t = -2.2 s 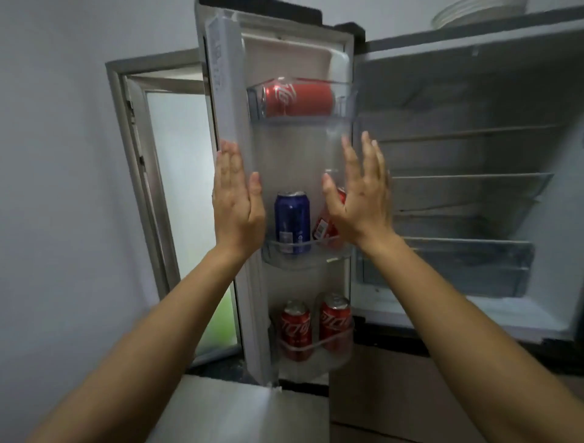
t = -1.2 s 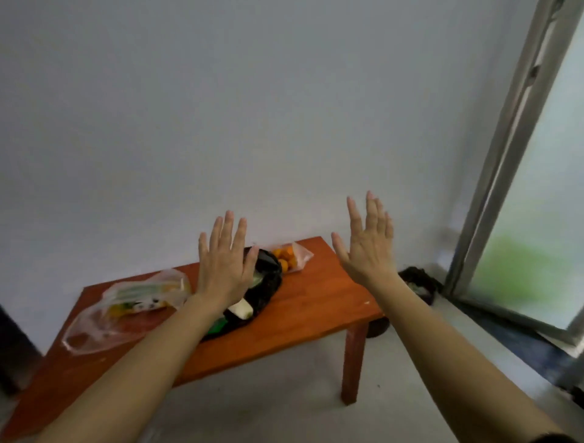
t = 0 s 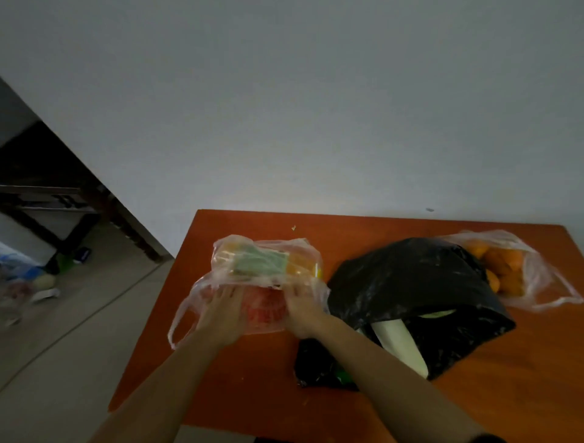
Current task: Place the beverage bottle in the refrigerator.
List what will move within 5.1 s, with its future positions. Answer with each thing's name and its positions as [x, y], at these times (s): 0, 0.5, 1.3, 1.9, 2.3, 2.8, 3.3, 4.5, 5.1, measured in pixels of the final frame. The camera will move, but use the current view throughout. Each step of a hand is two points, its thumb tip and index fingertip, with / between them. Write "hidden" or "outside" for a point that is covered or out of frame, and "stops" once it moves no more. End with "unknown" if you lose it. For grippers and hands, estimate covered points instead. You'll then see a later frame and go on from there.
orange juice bottle with yellow cap: [266, 262] [278, 265] [273, 266] [278, 265] [279, 252] [307, 234] [324, 232] hidden hidden
clear plastic bag with red print: [255, 289] [267, 263] [269, 267] [269, 258] [258, 259] [286, 256] [285, 273] hidden hidden
left hand: [246, 310]/[246, 286] [279, 270]/[279, 241] [286, 281]/[287, 244] [282, 283]/[288, 241] [288, 272]/[281, 232] [323, 254]/[304, 205] [292, 206]/[303, 209] unknown
right hand: [289, 314]/[286, 285] [330, 279]/[337, 275] [337, 272]/[340, 266] [325, 246]/[320, 256] [315, 227]/[316, 238] [316, 184]/[318, 188] [356, 160]/[350, 175] unknown

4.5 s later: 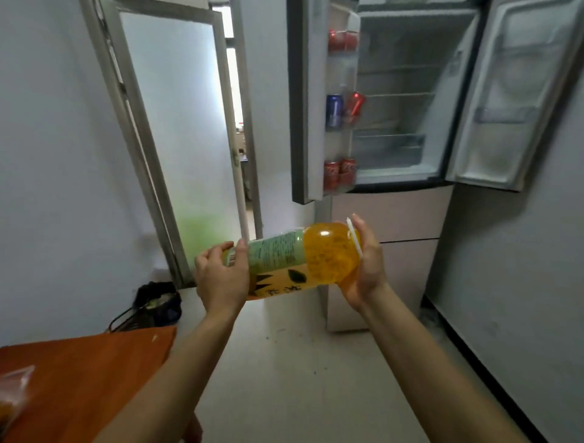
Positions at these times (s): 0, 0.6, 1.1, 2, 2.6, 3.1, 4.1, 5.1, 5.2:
orange juice bottle with yellow cap: [290, 260] [405, 183] [436, 129] [432, 78] [416, 80] [410, 81] [425, 82] hidden hidden
left hand: [242, 238]/[234, 244] [373, 176]/[364, 181] [413, 123]/[406, 125] [414, 70]/[405, 69] [392, 87]/[382, 96] [390, 89]/[382, 98] [388, 127]/[379, 119] [299, 287]/[265, 287] [282, 320]/[241, 326]
right hand: [353, 215]/[328, 238] [444, 160]/[432, 168] [475, 114]/[464, 114] [458, 70]/[454, 65] [419, 77]/[424, 72] [412, 78]/[418, 81] [405, 127]/[412, 113] [301, 249]/[287, 222] [284, 269]/[268, 239]

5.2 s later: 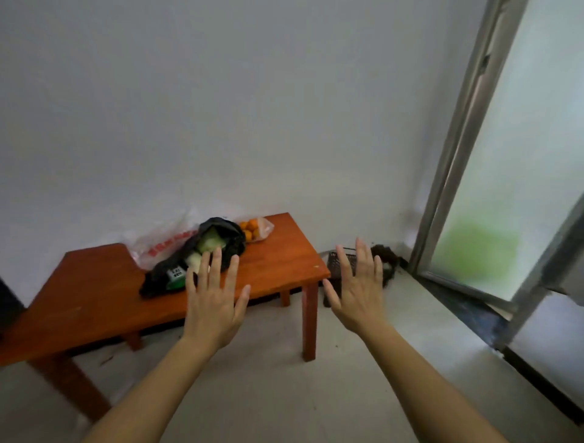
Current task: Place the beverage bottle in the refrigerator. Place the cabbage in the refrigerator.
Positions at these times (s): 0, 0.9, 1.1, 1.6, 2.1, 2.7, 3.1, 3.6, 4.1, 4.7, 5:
green cabbage: [211, 241] [211, 241] [211, 241] [211, 241] [211, 241] [207, 234] [211, 238] [211, 237] [206, 233] [182, 232] [171, 239]
black plastic bag: [193, 257] [193, 257] [193, 257] [195, 256] [201, 259] [201, 253] [201, 250] [201, 250] [201, 250] [188, 235] [182, 235]
left hand: [245, 287]/[231, 261] [183, 240]/[176, 239] [182, 250]/[180, 248] [175, 245]/[176, 242] [180, 242]/[184, 241] [204, 220]/[203, 225] [207, 220]/[202, 228] [204, 221]/[199, 227] [199, 212]/[200, 226] [174, 208]/[178, 223] [163, 218]/[168, 229]
right hand: [324, 280]/[341, 246] [223, 228]/[225, 218] [216, 232]/[215, 226] [210, 222]/[213, 221] [214, 220]/[218, 223] [212, 223]/[217, 228] [213, 221]/[228, 234] [218, 220]/[218, 232] [213, 217]/[224, 230] [184, 208]/[201, 223] [174, 214]/[192, 227]

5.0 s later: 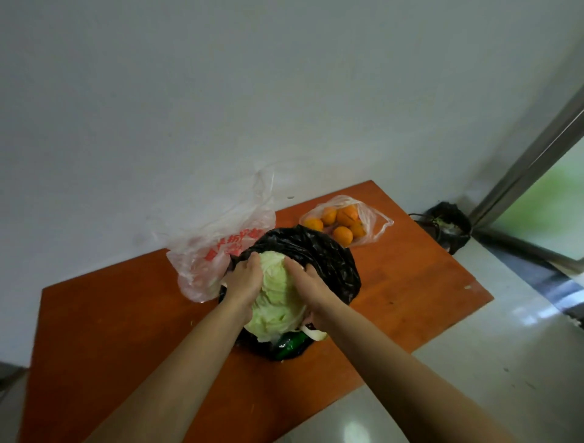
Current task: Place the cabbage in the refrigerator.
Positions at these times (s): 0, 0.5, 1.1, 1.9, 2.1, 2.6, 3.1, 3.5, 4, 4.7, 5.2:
green cabbage: [276, 295] [276, 343] [275, 367] [274, 365] [286, 340] [570, 368] hidden hidden hidden hidden hidden
black plastic bag: [294, 283] [296, 302] [288, 302] [301, 299] stops
left hand: [251, 252]/[252, 264] [297, 321]/[265, 314] [289, 341]/[244, 335] [257, 322]/[250, 332] [273, 302]/[258, 304] outside/[580, 315] unknown
right hand: [288, 255]/[308, 264] [325, 312]/[325, 304] [314, 328]/[315, 336] [295, 325]/[301, 326] [313, 309]/[317, 304] outside unknown

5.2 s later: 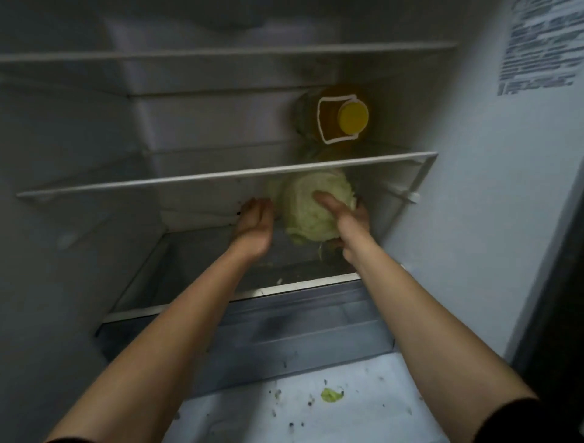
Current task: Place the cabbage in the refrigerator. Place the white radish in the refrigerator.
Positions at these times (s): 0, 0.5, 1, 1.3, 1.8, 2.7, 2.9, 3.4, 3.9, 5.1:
left hand: [272, 203]/[276, 206] [262, 243]/[263, 247] [259, 235]/[256, 237] [244, 268]/[226, 246] outside unknown
right hand: [313, 191]/[337, 190] [307, 174]/[331, 178] [320, 190]/[348, 177] [313, 249]/[331, 223] [237, 413]/[269, 328] unknown

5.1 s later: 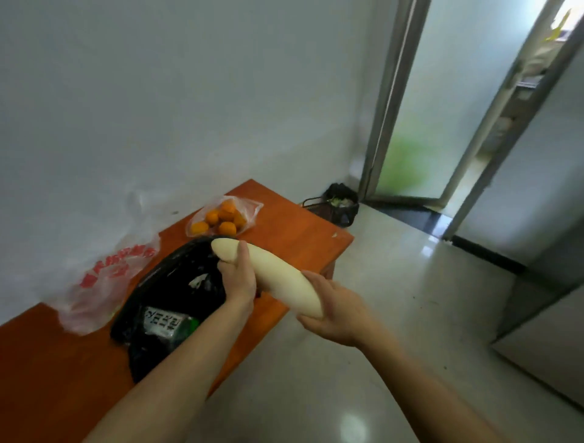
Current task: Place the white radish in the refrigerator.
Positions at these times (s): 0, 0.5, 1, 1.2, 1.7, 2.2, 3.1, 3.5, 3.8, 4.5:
long white radish: [271, 276] outside outside outside outside outside outside outside outside outside
left hand: [240, 240]/[226, 255] outside outside outside outside outside outside outside outside outside
right hand: [297, 316]/[302, 268] outside outside outside outside outside outside outside outside outside

